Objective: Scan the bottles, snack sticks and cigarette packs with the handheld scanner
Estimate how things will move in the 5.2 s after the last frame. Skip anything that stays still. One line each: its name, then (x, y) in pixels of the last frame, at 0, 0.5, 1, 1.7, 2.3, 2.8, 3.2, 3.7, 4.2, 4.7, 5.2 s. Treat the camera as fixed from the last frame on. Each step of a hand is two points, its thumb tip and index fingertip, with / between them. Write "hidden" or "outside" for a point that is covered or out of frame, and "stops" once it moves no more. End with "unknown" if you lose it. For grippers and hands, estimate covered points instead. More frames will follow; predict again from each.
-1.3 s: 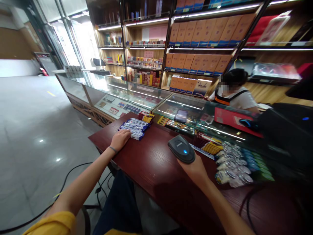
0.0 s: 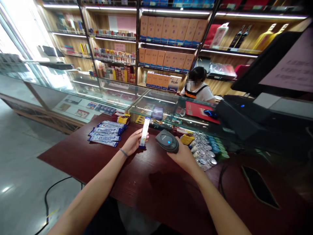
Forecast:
dark gray handheld barcode scanner: (167, 142) (196, 132) (225, 128) (248, 130) (204, 132) (171, 142) (161, 149) (164, 146) (176, 140) (168, 143) (184, 135)
blue and white snack stick: (144, 133) (166, 139) (186, 146) (189, 147) (183, 146) hidden hidden hidden hidden hidden hidden
blue and white snack stick: (103, 142) (103, 142) (103, 142) (103, 142) (103, 142) (103, 142) (106, 143) (104, 144) (148, 129) (148, 131) (153, 132)
left hand: (144, 134)/(146, 129) (155, 141)/(157, 132) (172, 148)/(176, 148) (174, 147)/(179, 147) (140, 139)/(144, 134) (104, 143)/(108, 137) (102, 144)/(108, 139) (105, 139)/(108, 134) (149, 130)/(149, 127) (148, 133)/(149, 131) (152, 135)/(152, 131)
right hand: (167, 150)/(168, 143) (190, 140)/(192, 130) (217, 137)/(217, 129) (233, 138)/(240, 139) (195, 140)/(198, 146) (168, 151)/(167, 144) (159, 157)/(158, 146) (163, 155)/(161, 145) (173, 149)/(173, 139) (170, 153)/(171, 146) (183, 144)/(184, 133)

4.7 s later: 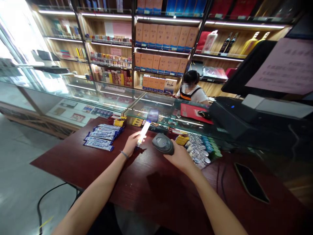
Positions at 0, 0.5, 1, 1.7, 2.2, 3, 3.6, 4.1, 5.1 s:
dark gray handheld barcode scanner: (163, 144) (177, 135) (208, 128) (218, 127) (216, 127) (168, 141) (150, 153) (151, 152) (157, 147)
blue and white snack stick: (143, 133) (148, 134) (174, 147) (178, 148) (178, 148) (174, 149) (170, 150) (170, 150) hidden
blue and white snack stick: (98, 146) (98, 146) (98, 146) (98, 146) (98, 146) (98, 146) (98, 146) (103, 149) (135, 137)
left hand: (144, 135)/(145, 133) (147, 137)/(148, 133) (166, 148)/(169, 145) (170, 149)/(173, 147) (171, 149)/(174, 146) (120, 142)/(122, 136) (98, 149)/(102, 143) (101, 148)/(104, 147) (135, 135)/(139, 136)
right hand: (165, 153)/(166, 147) (177, 144)/(178, 133) (203, 137)/(204, 130) (212, 136)/(213, 128) (210, 136)/(212, 128) (164, 151)/(164, 142) (149, 162)/(150, 150) (150, 161)/(150, 153) (158, 156)/(157, 146)

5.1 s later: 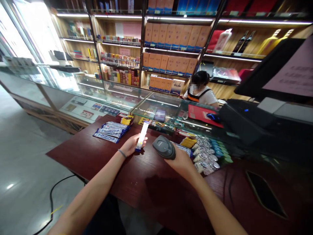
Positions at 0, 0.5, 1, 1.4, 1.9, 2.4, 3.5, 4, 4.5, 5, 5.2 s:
dark gray handheld barcode scanner: (164, 148) (174, 140) (209, 132) (227, 132) (257, 131) (251, 131) (160, 149) (159, 150) (161, 149) (172, 144) (175, 141)
blue and white snack stick: (142, 136) (145, 134) (171, 141) (185, 151) (186, 152) (188, 153) (180, 154) (180, 154) hidden hidden hidden
blue and white snack stick: (105, 138) (105, 138) (105, 138) (105, 138) (105, 138) (105, 138) (105, 138) (110, 143) (116, 143) (138, 131) (145, 131)
left hand: (141, 134)/(145, 135) (144, 136)/(146, 133) (164, 144)/(166, 139) (173, 151)/(178, 150) (177, 152)/(181, 150) (177, 154)/(182, 150) (108, 140)/(111, 134) (109, 142)/(112, 138) (114, 144)/(116, 141) (137, 127)/(139, 127) (144, 129)/(145, 130)
right hand: (165, 157)/(164, 146) (173, 150)/(175, 140) (202, 140)/(206, 136) (217, 140)/(220, 136) (237, 138)/(243, 141) (232, 138)/(239, 141) (157, 158)/(158, 150) (156, 158)/(158, 153) (160, 158)/(160, 150) (168, 152)/(171, 143) (171, 149)/(175, 141)

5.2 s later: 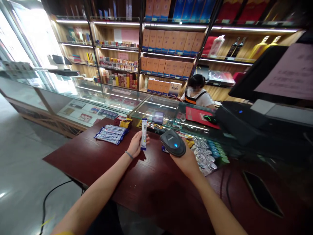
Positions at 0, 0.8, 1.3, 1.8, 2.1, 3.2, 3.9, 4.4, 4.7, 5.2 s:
dark gray handheld barcode scanner: (173, 143) (169, 147) (195, 136) (239, 138) (254, 139) (201, 137) (157, 150) (157, 153) (166, 155) (172, 153)
blue and white snack stick: (144, 134) (147, 138) (164, 138) (186, 156) (186, 158) (177, 159) (177, 159) (177, 159) hidden hidden
blue and white snack stick: (107, 139) (107, 139) (107, 139) (107, 139) (107, 139) (107, 139) (107, 139) (110, 140) (126, 130) (153, 137)
left hand: (143, 132)/(144, 132) (145, 137)/(147, 135) (159, 144)/(158, 137) (177, 157)/(181, 156) (178, 158)/(183, 159) (152, 143)/(156, 139) (109, 140)/(112, 136) (109, 140)/(113, 138) (128, 133)/(128, 129) (153, 137)/(154, 133)
right hand: (169, 151)/(172, 143) (170, 155)/(171, 143) (193, 146)/(196, 135) (230, 147)/(230, 136) (242, 148)/(246, 147) (194, 145)/(194, 140) (155, 159)/(155, 150) (156, 161)/(156, 154) (162, 161)/(163, 151) (170, 160)/(173, 148)

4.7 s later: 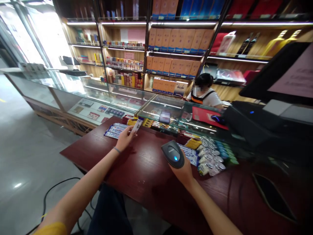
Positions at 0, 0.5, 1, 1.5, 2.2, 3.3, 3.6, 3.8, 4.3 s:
dark gray handheld barcode scanner: (173, 154) (180, 152) (180, 151) (206, 146) (227, 146) (223, 146) (216, 147) (201, 148) (171, 155)
blue and white snack stick: (135, 128) (160, 136) (158, 135) (167, 137) (188, 159) (189, 160) (182, 158) (182, 158) hidden
left hand: (136, 131)/(136, 128) (160, 136)/(161, 132) (157, 136)/(158, 132) (164, 142)/(164, 135) (180, 159)/(185, 159) (180, 160)/(185, 158) (171, 149)/(175, 145) (155, 141)/(159, 138) (124, 135)/(126, 131)
right hand: (169, 160)/(171, 150) (177, 158)/(181, 147) (179, 159)/(181, 149) (196, 150)/(201, 144) (214, 148)/(218, 151) (211, 148)/(214, 148) (203, 149)/(205, 153) (192, 152)/(195, 153) (169, 160)/(170, 154)

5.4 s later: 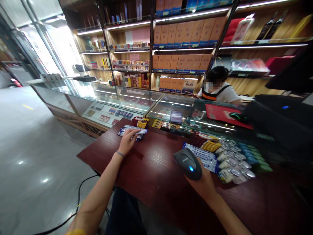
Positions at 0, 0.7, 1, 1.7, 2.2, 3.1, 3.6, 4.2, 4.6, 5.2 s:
dark gray handheld barcode scanner: (188, 164) (193, 157) (187, 161) (242, 151) (260, 153) (252, 154) (208, 154) (184, 163) (184, 164) (182, 162)
blue and white snack stick: (137, 132) (165, 140) (164, 142) (182, 141) (204, 159) (202, 159) hidden hidden hidden hidden
blue and white snack stick: hidden (128, 136) (128, 136) (128, 136) (128, 136) (128, 136) (128, 136) (128, 136) (128, 136) (154, 139)
left hand: (137, 134)/(140, 130) (165, 138)/(167, 136) (165, 140)/(167, 138) (180, 144)/(181, 139) (197, 159)/(201, 157) (192, 152)/(195, 149) (151, 138)/(154, 135) (131, 137)/(135, 131) (132, 135)/(135, 134) (154, 142)/(155, 141)
right hand: (186, 169)/(186, 162) (193, 166)/(195, 153) (190, 170)/(190, 161) (227, 154)/(230, 156) (241, 154)/(248, 162) (234, 155)/(239, 158) (199, 159)/(204, 153) (183, 170)/(184, 160) (184, 170)/(184, 161) (184, 170)/(185, 155)

